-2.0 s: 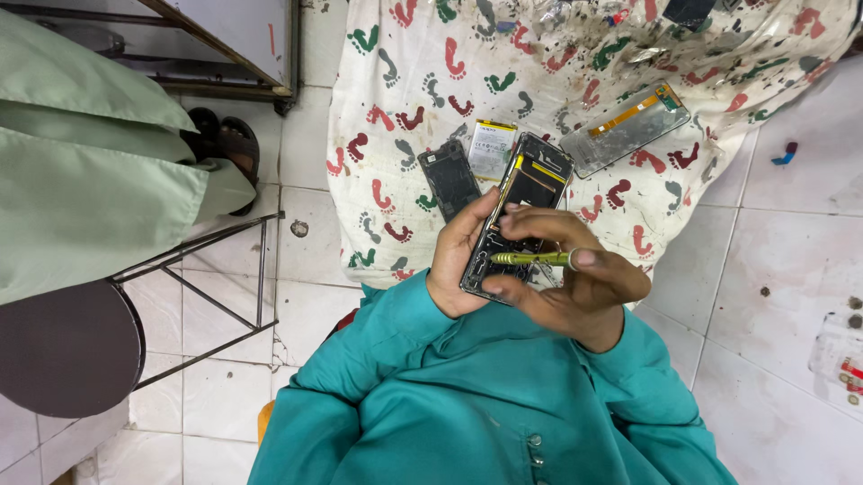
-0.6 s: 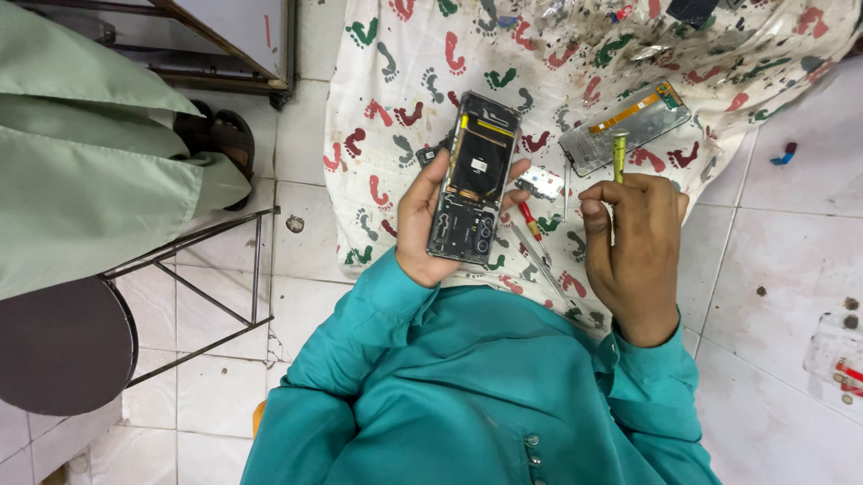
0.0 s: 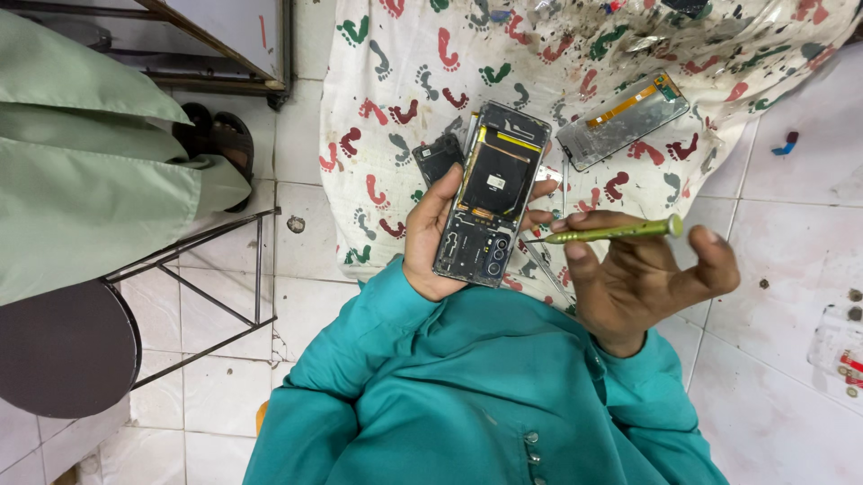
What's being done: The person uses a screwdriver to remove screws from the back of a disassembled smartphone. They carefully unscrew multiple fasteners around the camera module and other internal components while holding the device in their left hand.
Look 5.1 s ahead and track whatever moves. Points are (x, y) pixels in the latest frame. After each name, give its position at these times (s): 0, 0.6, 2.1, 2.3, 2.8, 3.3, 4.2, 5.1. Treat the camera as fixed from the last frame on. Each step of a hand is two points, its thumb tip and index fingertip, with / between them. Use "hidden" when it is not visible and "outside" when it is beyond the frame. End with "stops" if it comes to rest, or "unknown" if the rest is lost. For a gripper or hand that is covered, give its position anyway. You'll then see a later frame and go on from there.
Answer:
opened black smartphone: (492, 194) (511, 211) (510, 212) (511, 214) stops
green precision screwdriver: (610, 233) (552, 249) (538, 269) (534, 276) (541, 258) stops
left hand: (455, 165)/(526, 157) (475, 181)/(522, 198) (480, 186)/(543, 181) (484, 185)/(547, 184) (485, 190)/(526, 200) (476, 198)/(523, 203) (488, 179)/(526, 194) (487, 184)/(528, 194)
right hand: (577, 236)/(676, 229) (521, 250)/(605, 252) (501, 270)/(530, 252) (496, 279)/(523, 256) (500, 286)/(531, 243) (499, 259)/(539, 231) (512, 261)/(591, 255) (509, 257)/(582, 241)

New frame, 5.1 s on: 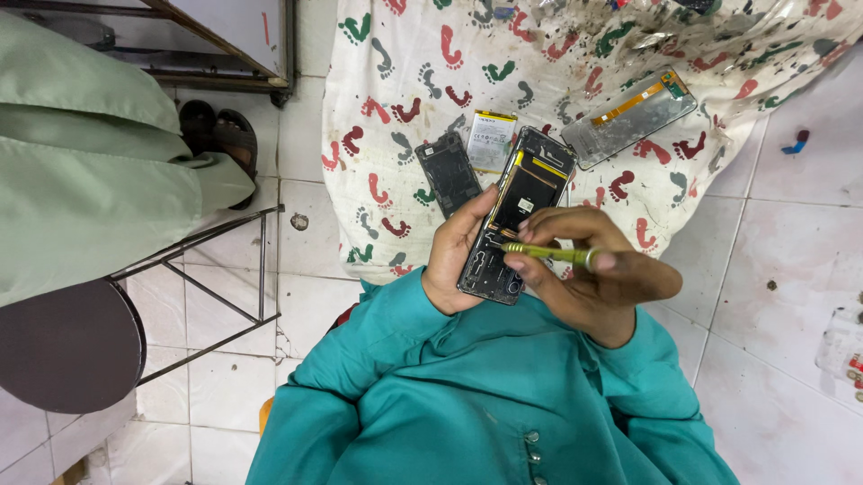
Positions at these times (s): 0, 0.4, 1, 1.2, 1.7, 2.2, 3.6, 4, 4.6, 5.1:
opened black smartphone: (518, 216) (513, 213) (512, 211) (503, 204) (468, 183) (475, 186) (503, 208) (503, 209) (501, 213) (511, 216)
green precision screwdriver: (547, 252) (546, 248) (587, 246) (631, 220) (627, 166) (652, 173) (588, 268) (584, 272) (573, 276) (578, 286)
left hand: (491, 180)/(532, 191) (483, 193)/(527, 198) (483, 184)/(547, 184) (475, 179)/(536, 169) (431, 161)/(489, 139) (440, 165)/(497, 146) (464, 181)/(539, 175) (467, 183)/(536, 171) (467, 182)/(541, 181) (478, 188)/(545, 197)
right hand: (512, 255)/(586, 239) (520, 254)/(604, 242) (563, 249)/(655, 244) (602, 223)/(701, 235) (572, 188)/(608, 153) (602, 187)/(640, 158) (544, 249)/(637, 280) (544, 254)/(637, 292) (534, 273)/(554, 256) (546, 279)/(608, 275)

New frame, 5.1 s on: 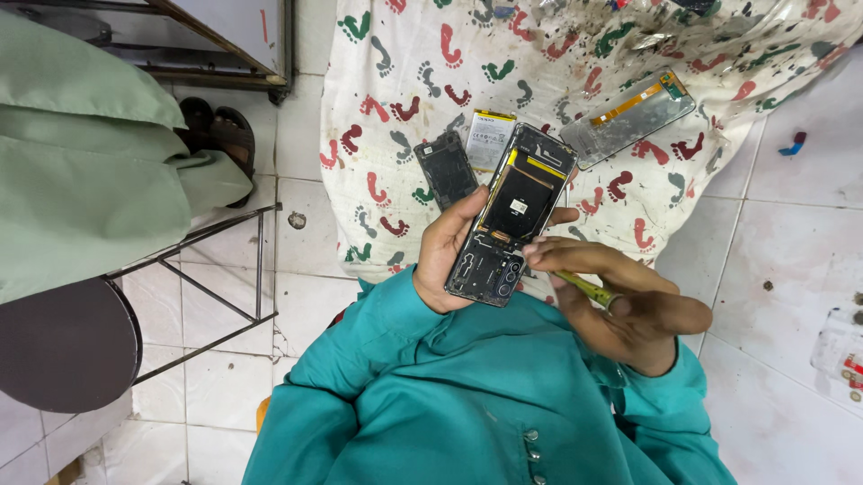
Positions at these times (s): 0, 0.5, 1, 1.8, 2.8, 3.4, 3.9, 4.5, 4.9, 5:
opened black smartphone: (511, 214) (513, 217) (510, 217) (508, 217) (492, 199) (502, 210) (500, 209) (500, 213) (497, 210) (491, 207)
green precision screwdriver: (580, 283) (587, 266) (584, 261) (581, 252) (684, 172) (600, 259) (595, 254) (574, 276) (580, 272) (580, 269)
left hand: (479, 186)/(545, 196) (480, 190)/(541, 199) (480, 187)/(528, 196) (479, 187)/(530, 192) (460, 174)/(523, 160) (464, 179)/(541, 173) (462, 179)/(539, 173) (469, 182)/(539, 181) (461, 176)/(543, 162) (453, 173)/(530, 162)
right hand: (548, 277)/(611, 271) (560, 261)/(643, 275) (550, 254)/(645, 271) (544, 259)/(635, 263) (595, 189)/(674, 148) (565, 258)/(654, 279) (561, 250)/(649, 261) (606, 291)/(580, 264) (548, 262)/(627, 285) (554, 258)/(637, 285)

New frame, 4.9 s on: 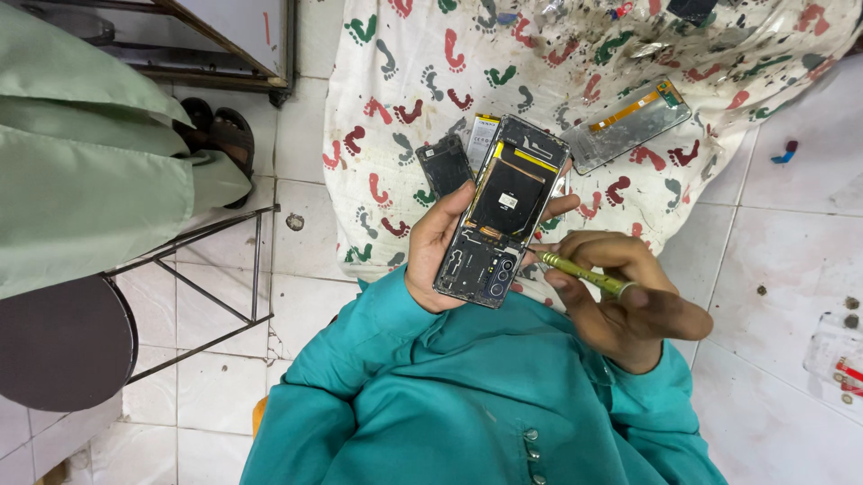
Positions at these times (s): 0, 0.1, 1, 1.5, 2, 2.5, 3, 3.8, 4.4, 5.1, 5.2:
opened black smartphone: (502, 212) (495, 209) (499, 212) (497, 213) (501, 213) (500, 211) (476, 197) (496, 212) stops
green precision screwdriver: (584, 273) (584, 270) (587, 257) (583, 278) (589, 266) (634, 272) (636, 184) (591, 272) (575, 276) (561, 284) (557, 286)
left hand: (467, 177)/(548, 164) (458, 174)/(535, 164) (461, 183)/(531, 177) (461, 178)/(534, 178) (465, 183)/(537, 184) (461, 181)/(538, 169) (433, 170)/(502, 148) (458, 178)/(535, 175) (463, 180)/(535, 175) stops
right hand: (551, 263)/(631, 286) (558, 259)/(641, 286) (560, 277)/(642, 272) (566, 279)/(618, 290) (567, 265)/(641, 271) (605, 266)/(702, 275) (579, 206)/(613, 173) (562, 268)/(646, 291) (550, 274)/(624, 289) (513, 280)/(575, 287) (516, 282)/(580, 296)

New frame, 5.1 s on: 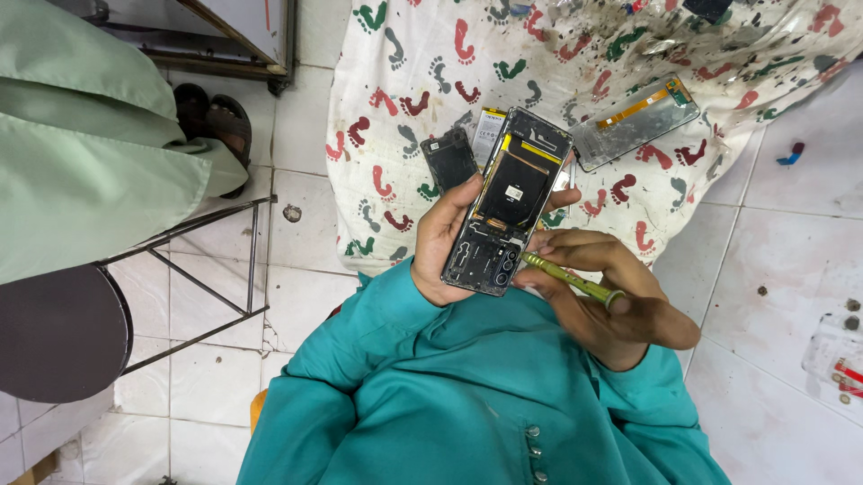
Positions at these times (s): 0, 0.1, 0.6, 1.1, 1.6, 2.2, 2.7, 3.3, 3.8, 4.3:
green precision screwdriver: (572, 279) (569, 281) (585, 286) (575, 279) (574, 273) (581, 286) (636, 265) (679, 180) (661, 226) (542, 237)
left hand: (474, 172)/(541, 168) (476, 173)/(545, 167) (474, 167)/(545, 165) (479, 174)/(555, 173) (480, 180)/(552, 173) (479, 177)/(553, 178) (472, 175)/(549, 164) (459, 169)/(534, 145) (471, 178)/(543, 158) (496, 203)/(540, 152)
right hand: (521, 274)/(588, 282) (525, 276)/(594, 292) (553, 276)/(620, 283) (563, 282)/(614, 283) (540, 275)/(579, 259) (539, 273)/(550, 266) (605, 264)/(705, 277) (606, 187)/(674, 161) (617, 230)/(631, 213) (499, 274)/(512, 237)

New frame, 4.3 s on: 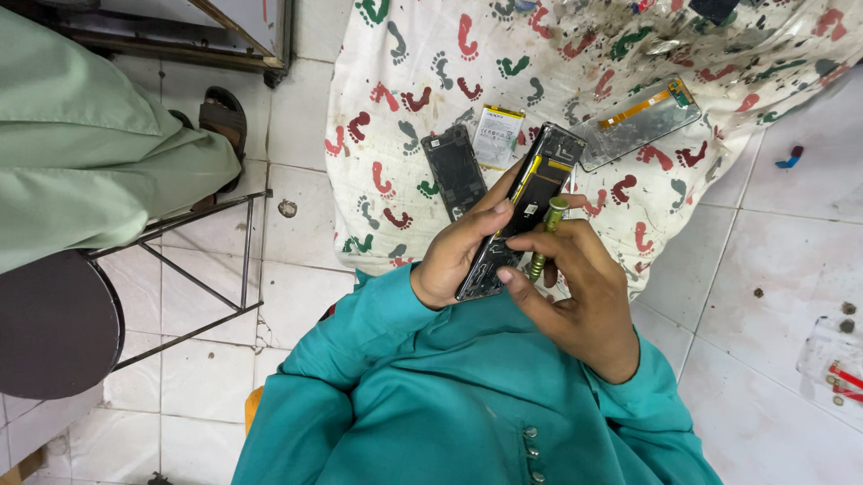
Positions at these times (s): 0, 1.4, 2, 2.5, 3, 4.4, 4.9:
opened black smartphone: (520, 213) (506, 194) stops
green precision screwdriver: (546, 240) (581, 295) (548, 285) (544, 289) (524, 312) (527, 279) (530, 278)
left hand: (502, 205)/(546, 153) (470, 165)/(547, 160) (472, 163)/(545, 160) (473, 165)/(546, 156) (474, 166)/(543, 157) stops
right hand: (502, 276)/(516, 240) (548, 299)/(562, 266) (523, 290)/(600, 305) (529, 294)/(603, 302) (501, 307)/(529, 324) (520, 290)/(552, 282) (510, 289)/(515, 273)

